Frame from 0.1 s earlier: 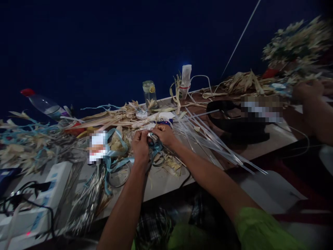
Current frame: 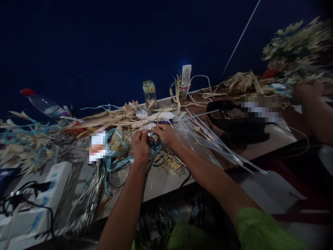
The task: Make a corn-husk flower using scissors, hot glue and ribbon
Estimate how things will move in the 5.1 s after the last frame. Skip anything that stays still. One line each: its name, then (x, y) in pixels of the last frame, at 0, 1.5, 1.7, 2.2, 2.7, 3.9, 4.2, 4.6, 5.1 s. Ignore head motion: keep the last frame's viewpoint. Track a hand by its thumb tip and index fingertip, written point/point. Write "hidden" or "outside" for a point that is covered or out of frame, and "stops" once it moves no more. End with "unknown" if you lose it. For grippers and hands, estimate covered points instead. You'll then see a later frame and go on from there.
light blue ribbon strip: (153, 138) (159, 138) (159, 138) (155, 139) (157, 141) stops
left hand: (147, 130)/(149, 131) (158, 138)/(156, 137) (158, 138)/(154, 137) (154, 134)/(150, 135) (156, 136)/(152, 135) (152, 132)/(150, 135) (153, 134)/(151, 137) (155, 137)/(153, 140) (157, 134)/(155, 133)
right hand: (152, 128)/(159, 133) (155, 124)/(161, 130) (154, 125)/(160, 131) (151, 128)/(159, 133) (151, 131)/(158, 132) (151, 131)/(152, 130) (151, 129)/(154, 130) (151, 131)/(154, 133) (152, 126)/(155, 129)

